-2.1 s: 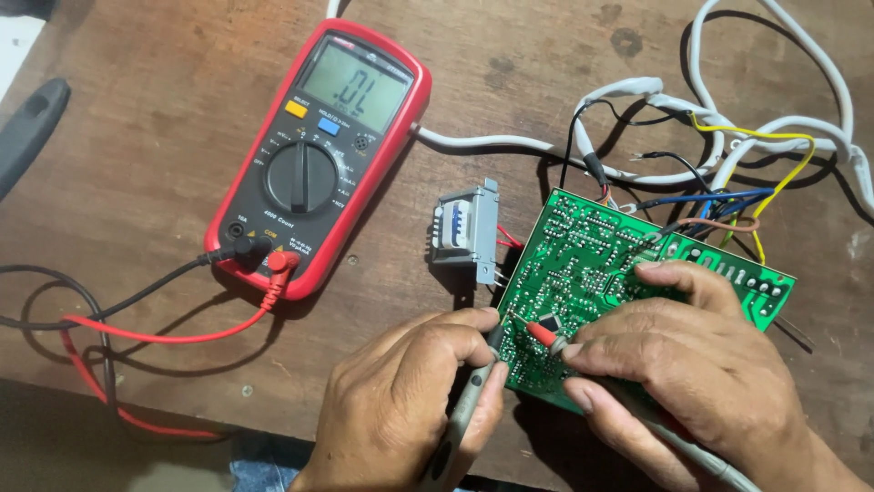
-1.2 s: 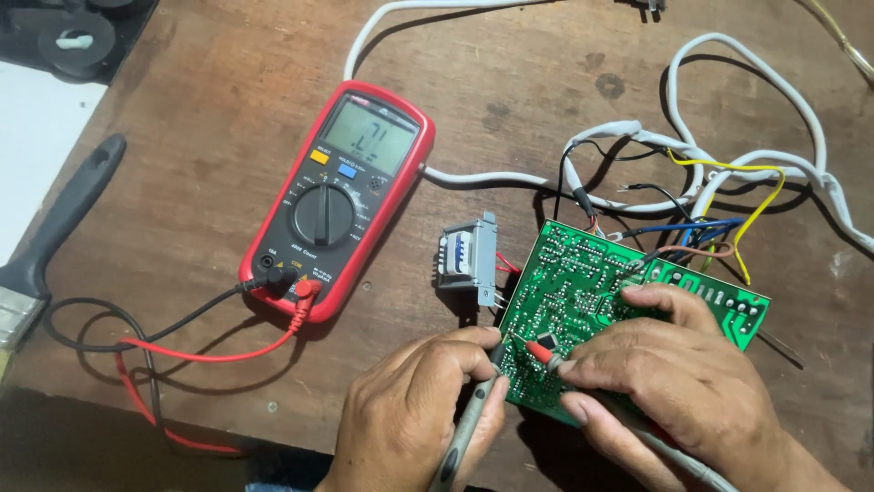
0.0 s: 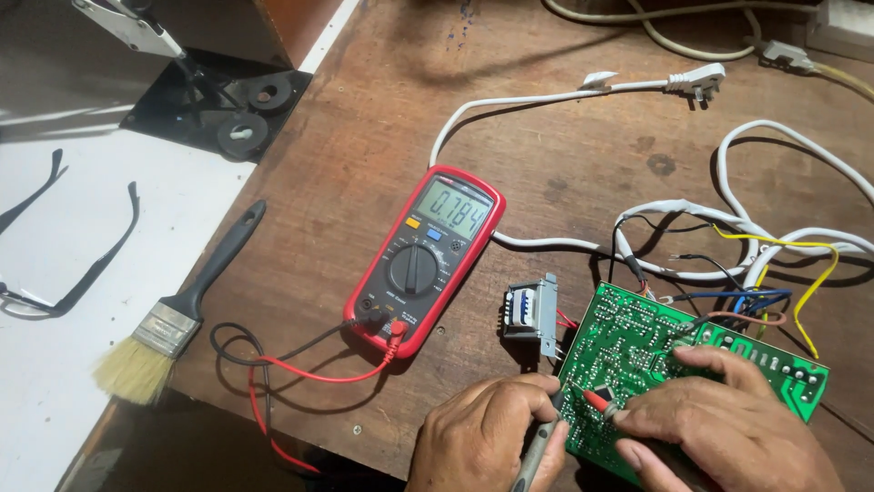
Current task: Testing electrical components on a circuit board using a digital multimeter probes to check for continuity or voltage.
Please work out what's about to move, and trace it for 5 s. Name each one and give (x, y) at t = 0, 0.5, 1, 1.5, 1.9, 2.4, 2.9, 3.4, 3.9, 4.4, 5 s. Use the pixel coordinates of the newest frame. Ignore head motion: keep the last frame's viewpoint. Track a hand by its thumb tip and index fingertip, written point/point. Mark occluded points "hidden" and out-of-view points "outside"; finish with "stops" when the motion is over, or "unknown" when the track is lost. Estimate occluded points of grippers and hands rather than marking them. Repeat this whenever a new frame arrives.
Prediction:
grey probe with red tip: (660, 450) (662, 456) (689, 475) (693, 480) (696, 482) (696, 482) (678, 465) (673, 458) (690, 478) outside outside
grey probe with black tip: (534, 454) (535, 456) (532, 461) (531, 466) (531, 470) (529, 471) (537, 458) (536, 456) (529, 469) (518, 477) (497, 482)
left hand: (560, 423)/(544, 413) (562, 423)/(544, 414) (558, 422)/(543, 417) (560, 428)/(547, 416) (562, 424)/(548, 419) (562, 425)/(548, 419) (564, 423)/(548, 418) (566, 425)/(547, 419) (562, 420)/(546, 415) (564, 433)/(547, 417) (542, 441)/(539, 395)
right hand: (615, 442)/(622, 427) (621, 447)/(625, 430) (630, 451)/(633, 442) (634, 451)/(633, 441) (633, 454)/(634, 439) (633, 454)/(633, 437) (623, 451)/(630, 440) (623, 449)/(626, 433) (627, 450)/(630, 436) (664, 472)/(666, 455) outside/(693, 480)

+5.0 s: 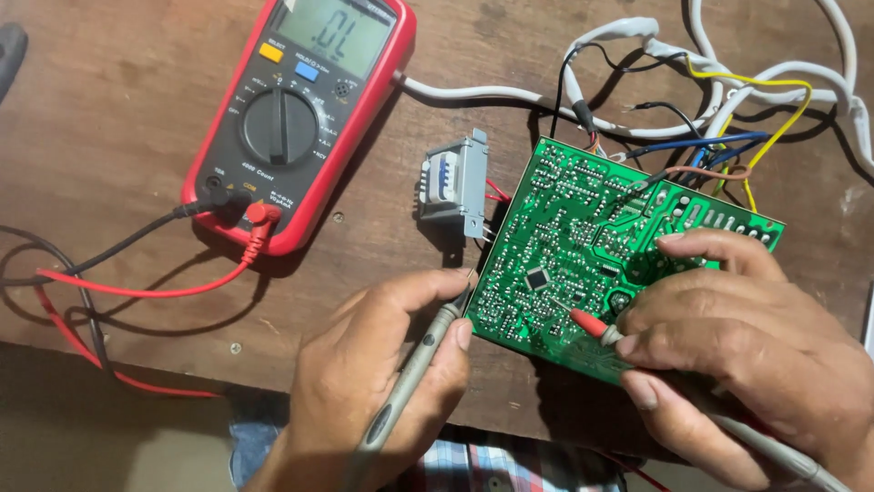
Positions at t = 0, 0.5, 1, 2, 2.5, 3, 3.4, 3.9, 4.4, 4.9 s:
grey probe with red tip: (698, 402) (745, 378) (750, 447) (668, 434) (651, 414) (654, 410) (653, 408) (646, 406) (578, 336) (586, 345)
grey probe with black tip: (406, 383) (400, 385) (427, 394) (517, 413) (503, 403) (509, 396) (508, 396) (506, 403) (526, 367) (523, 375)
left hand: (460, 331)/(456, 279) (452, 332)/(467, 281) (462, 342)/(475, 299) (551, 376)/(549, 354) (542, 342)/(537, 321) (541, 337)/(540, 316) (542, 336)/(538, 317) (546, 338)/(543, 318) stops
right hand: (629, 369)/(628, 354) (677, 364)/(668, 321) (730, 461)/(738, 405) (612, 403)/(628, 379) (599, 395)/(614, 354) (604, 393)/(613, 355) (606, 392)/(611, 355) (605, 394)/(612, 353) (600, 370)/(578, 330) (589, 373)/(585, 325)

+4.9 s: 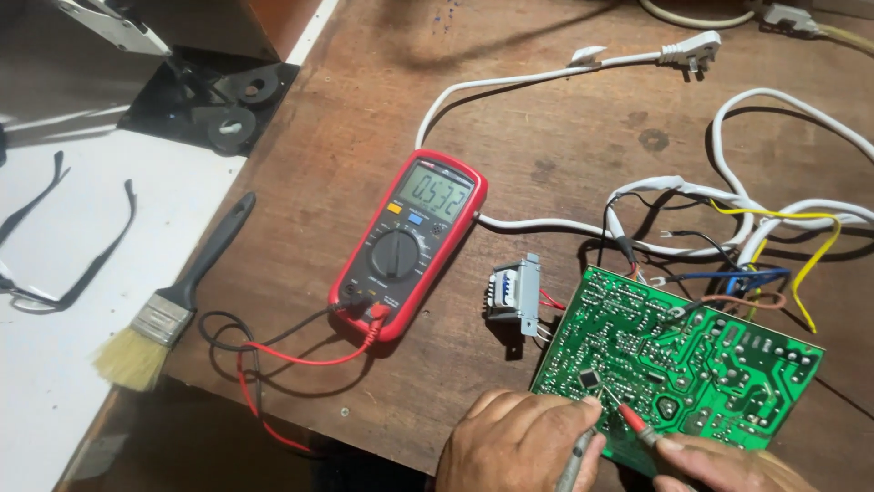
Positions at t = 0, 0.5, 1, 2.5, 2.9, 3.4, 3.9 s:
grey probe with red tip: (665, 458) outside outside outside outside (666, 468) (671, 467)
grey probe with black tip: (574, 462) (556, 491) (556, 488) (559, 483) (559, 487) (568, 466) (579, 468)
left hand: (593, 430)/(594, 409) (601, 438)/(591, 415) (593, 443)/(591, 428) (607, 441)/(602, 411) (608, 437)/(602, 414) (604, 441)/(598, 415) (616, 438)/(607, 414)
right hand: (671, 491)/(661, 435) outside/(677, 464) outside/(678, 471) (673, 491)/(679, 465) (672, 489)/(677, 468) (655, 489)/(665, 444) outside/(665, 442)

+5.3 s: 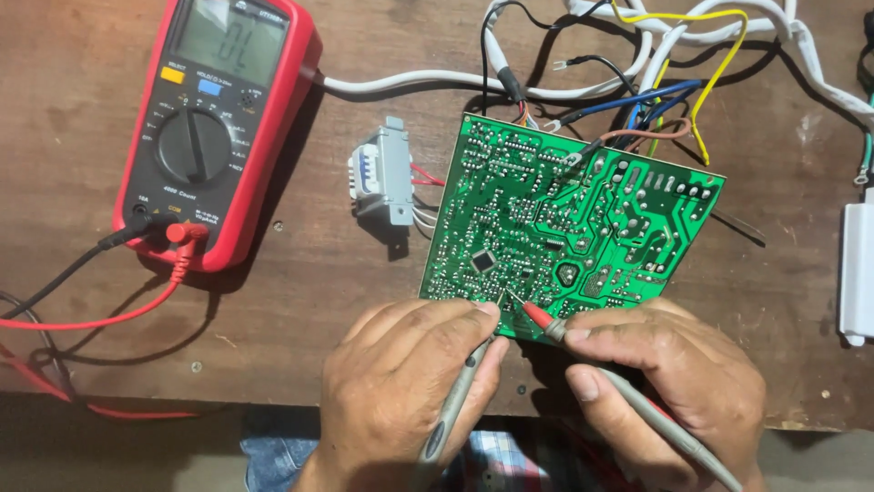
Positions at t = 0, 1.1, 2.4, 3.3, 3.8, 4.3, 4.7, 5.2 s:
grey probe with red tip: (628, 395) (620, 392) (616, 400) (630, 412) (684, 376) (676, 373) stops
grey probe with black tip: (455, 398) (461, 410) (463, 398) (447, 401) (526, 387) stops
left hand: (502, 338)/(492, 323) (505, 332)/(498, 327) (508, 336)/(502, 325) (492, 339)/(480, 323) (571, 318)/(566, 298) (568, 309)/(561, 290) stops
right hand: (572, 370)/(575, 343) (573, 371)/(574, 350) (571, 384)/(578, 358) (583, 396)/(590, 370) (635, 355)/(641, 320) stops

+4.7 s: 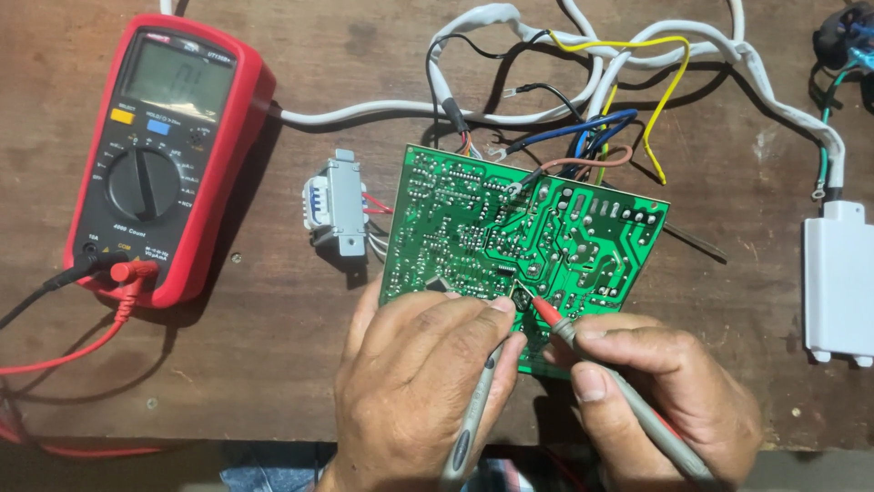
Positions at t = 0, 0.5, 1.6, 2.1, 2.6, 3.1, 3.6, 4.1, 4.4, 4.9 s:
green circuit board: (516, 265) (516, 265) (516, 265) (516, 265) (516, 265) (516, 265) (534, 266) (525, 263) (527, 254) (523, 254)
grey probe with red tip: (627, 392) (629, 391) (629, 391) (595, 349) (597, 321) (601, 320) (648, 376) (658, 387) (679, 368) (673, 361)
grey probe with black tip: (474, 407) (476, 411) (480, 411) (488, 393) (504, 372) (508, 372) (456, 391) (365, 385) stops
left hand: (518, 327)/(508, 311) (519, 330)/(508, 309) (520, 326)/(509, 314) (517, 325)/(508, 324) (524, 328)/(520, 313) (530, 326)/(523, 309) (515, 349)/(498, 315) (426, 378)/(420, 315) (411, 395)/(411, 324) (427, 388)/(423, 318)
right hand: (586, 381)/(592, 338) (593, 380)/(593, 338) (596, 382)/(597, 340) (593, 365)/(590, 330) (595, 344)/(587, 319) (598, 343)/(583, 320) (640, 385)/(653, 354) (665, 415)/(667, 357) (704, 410)/(683, 330) (693, 393)/(666, 325)

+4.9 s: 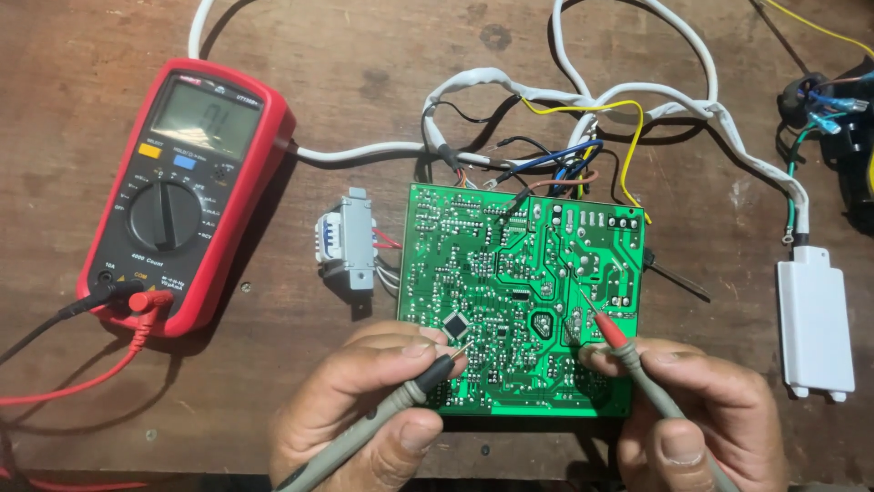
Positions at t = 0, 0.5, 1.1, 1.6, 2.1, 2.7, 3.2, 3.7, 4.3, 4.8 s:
green circuit board: (522, 299) (515, 303) (502, 313) (498, 305) stops
grey probe with red tip: (658, 399) (644, 412) (690, 323) (685, 318) (683, 321) (679, 323) (677, 330) stops
grey probe with black tip: (366, 428) (437, 434) (439, 439) (446, 429) (448, 428) (454, 425) (455, 426) (463, 421) stops
left hand: (430, 425)/(425, 356) (506, 385)/(486, 343) (511, 382)/(493, 343) (504, 372)/(493, 341) (502, 367)/(492, 338) (505, 367)/(496, 339) (504, 369)/(496, 339) (508, 365)/(492, 339) (507, 357)/(491, 341) (508, 356)/(492, 340)
right hand: (677, 431)/(651, 363) (623, 414)/(617, 366) (605, 332)/(594, 321) (598, 315)/(600, 317) (594, 317)/(597, 317) (593, 322)/(599, 321) (587, 321)/(599, 329) stops

